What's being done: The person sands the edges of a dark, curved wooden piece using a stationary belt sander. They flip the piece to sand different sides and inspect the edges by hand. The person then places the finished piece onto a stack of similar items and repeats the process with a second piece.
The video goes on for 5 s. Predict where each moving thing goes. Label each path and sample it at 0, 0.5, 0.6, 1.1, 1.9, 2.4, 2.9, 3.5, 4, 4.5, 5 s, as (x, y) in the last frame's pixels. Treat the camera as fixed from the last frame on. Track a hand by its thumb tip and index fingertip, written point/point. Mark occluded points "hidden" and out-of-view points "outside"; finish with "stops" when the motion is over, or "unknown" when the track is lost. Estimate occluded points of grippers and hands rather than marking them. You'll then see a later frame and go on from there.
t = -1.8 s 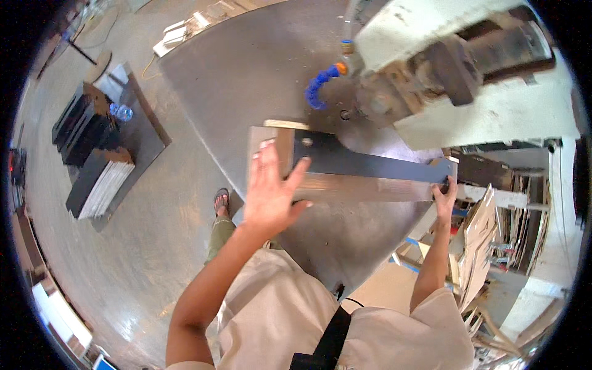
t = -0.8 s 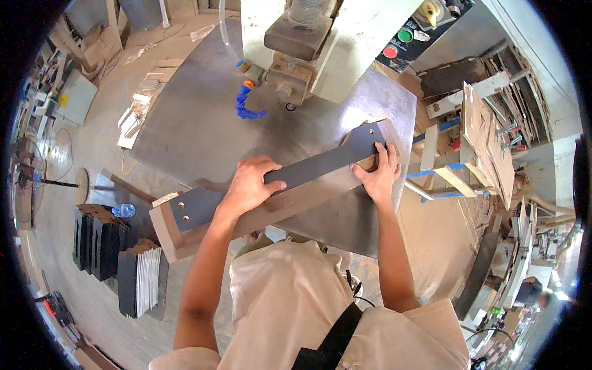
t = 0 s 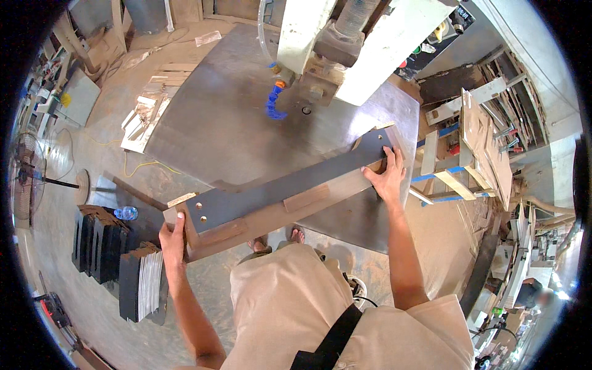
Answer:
black curved wooden panel: (296, 182) (310, 210) (310, 214) (304, 211) (289, 187) (287, 182) (288, 178) (287, 184) (281, 185) (281, 179) (282, 175)
brown wooden template jig: (302, 198) (307, 204) (308, 208) (310, 222) (300, 202) (300, 195) (302, 190) (302, 195) (298, 192) (298, 185) (298, 183)
left hand: (178, 213)/(180, 221) (134, 257)/(155, 243) (133, 260)/(156, 250) (136, 244)/(158, 233) (226, 284)/(188, 277) (261, 290)/(215, 280) (265, 283)/(221, 272) (276, 292)/(238, 280) (284, 289)/(251, 277) (285, 280)/(252, 269) (284, 282)/(251, 270)
right hand: (363, 170)/(387, 148) (378, 188)/(408, 174) (378, 189)/(408, 177) (374, 183)/(399, 163) (340, 152)/(352, 121) (330, 145)/(338, 113) (332, 139)/(340, 107) (330, 132)/(333, 100) (319, 117)/(321, 108) (316, 111)/(320, 95) (318, 113)/(320, 95)

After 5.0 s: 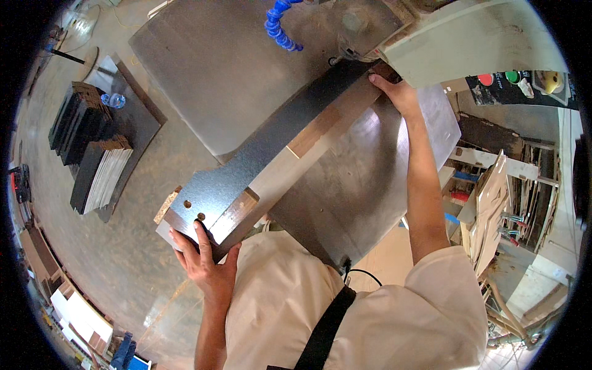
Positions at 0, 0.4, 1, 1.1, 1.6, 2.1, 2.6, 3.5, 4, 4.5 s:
black curved wooden panel: (291, 122) (306, 109) (329, 87) (330, 85) (329, 86) (322, 89) (328, 85) (333, 81) (333, 81) (345, 74)
brown wooden template jig: (305, 142) (319, 128) (343, 104) (345, 103) (342, 108) (336, 109) (342, 104) (346, 100) (347, 101) (357, 92)
left hand: (231, 249)/(197, 221) (241, 238)/(205, 209) (265, 213)/(228, 177) stops
right hand: (370, 76)/(384, 60) (386, 70)/(394, 62) (406, 57)/(413, 48) (403, 62)/(412, 52) (327, 118)/(348, 90) (326, 117)/(348, 89) (331, 113)/(352, 86) (336, 109)/(356, 83) (339, 106)/(359, 82) (347, 98)/(367, 75)

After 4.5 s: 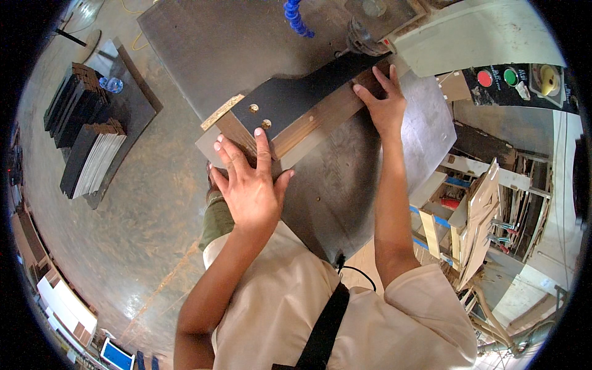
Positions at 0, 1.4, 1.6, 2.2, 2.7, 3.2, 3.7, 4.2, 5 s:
black curved wooden panel: (356, 64) (380, 59) (384, 59) (411, 77) (373, 127) (345, 137) (326, 148) (341, 154) (359, 154)
brown wooden template jig: (366, 81) (388, 74) (392, 74) (417, 96) (376, 149) (347, 162) (317, 174) (337, 178) (353, 177)
left hand: (285, 175)/(258, 129) (324, 134)/(308, 87) (329, 132)/(313, 87) (339, 128)/(335, 82) (263, 150)/(244, 115) (265, 121)/(264, 109) (249, 102)/(238, 85) (273, 161)/(286, 120) (355, 171)/(362, 140)
right hand: (354, 88)/(375, 69) (390, 71)/(403, 59) (393, 70)/(406, 63) (409, 98)/(426, 91) (366, 158)/(396, 145) (338, 169)/(376, 156) (292, 179)/(337, 173) (402, 205)/(420, 205) (422, 203)/(422, 198)

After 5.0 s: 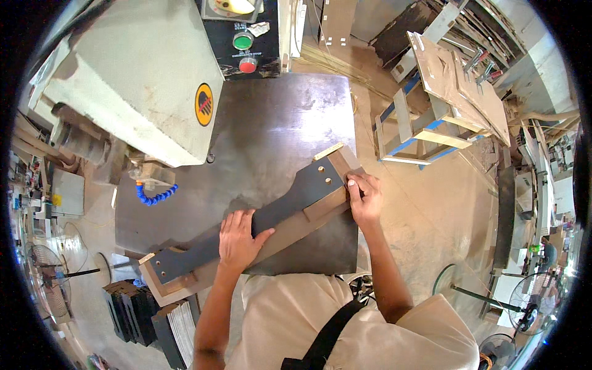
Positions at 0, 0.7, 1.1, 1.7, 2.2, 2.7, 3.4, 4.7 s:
black curved wooden panel: (259, 221) (259, 234) (264, 236) (264, 237) (252, 238) (252, 240) (278, 232) (240, 273)
brown wooden template jig: (268, 240) (266, 253) (269, 256) (268, 257) (242, 265) (241, 266) (242, 255) (242, 255)
left hand: (271, 231)/(253, 211) (278, 245)/(262, 219) (278, 250)/(264, 224) (277, 250)/(261, 224) (282, 249)/(267, 223) (284, 249)/(268, 222) (221, 234)/(202, 220) (140, 310)/(100, 288)
right hand: (352, 182)/(351, 176) (383, 185)/(386, 180) (361, 155)/(378, 141) (358, 153)/(369, 142) (360, 198)/(365, 196) (355, 202)/(361, 204) (396, 209)/(398, 195) (415, 224)/(429, 195)

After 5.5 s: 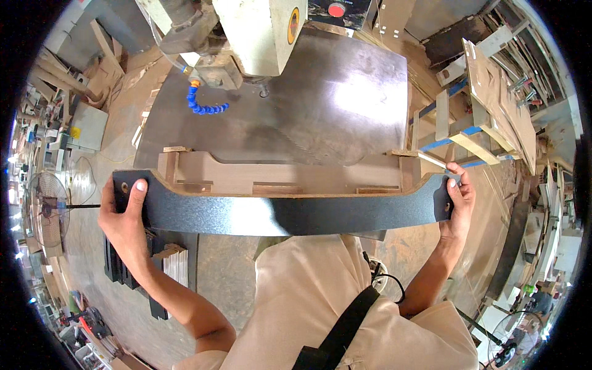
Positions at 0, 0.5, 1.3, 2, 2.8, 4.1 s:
black curved wooden panel: (296, 215) (219, 216) (153, 325) (140, 347) (100, 322) (91, 318)
left hand: (139, 179)/(119, 174) (92, 250)/(70, 234) (145, 355)/(111, 325) (142, 365)/(119, 350) (94, 330)/(97, 325) (83, 324)/(83, 321)
right hand: (449, 177)/(449, 164) (440, 155)/(428, 160) (272, 301)/(274, 182) (167, 342)/(146, 287) (81, 263)/(85, 249) (75, 282)/(82, 280)

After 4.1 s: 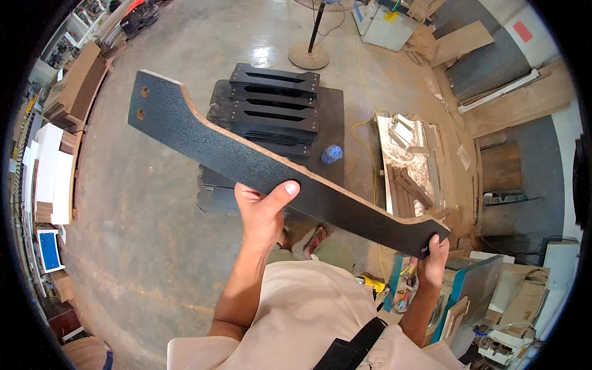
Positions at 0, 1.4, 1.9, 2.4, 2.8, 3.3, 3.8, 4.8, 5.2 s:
black curved wooden panel: (296, 190) (304, 143) (239, 129) (210, 144) (220, 155) (228, 160) (248, 164) (217, 210) (222, 207)
left hand: (297, 184)/(283, 156) (344, 136)/(335, 121) (265, 131)/(266, 112) (219, 150)/(225, 130) (231, 166)/(237, 141) (237, 166)/(239, 147) (254, 165)/(253, 146) (230, 224)/(228, 182) (223, 220)/(232, 177)
right hand: (439, 232)/(424, 231) (426, 163)/(420, 160) (399, 137)/(385, 139) (375, 132)/(364, 133) (384, 142)/(371, 141) (385, 161)/(383, 149) (401, 162)/(394, 157) (425, 204)/(420, 175) (423, 206)/(423, 176)

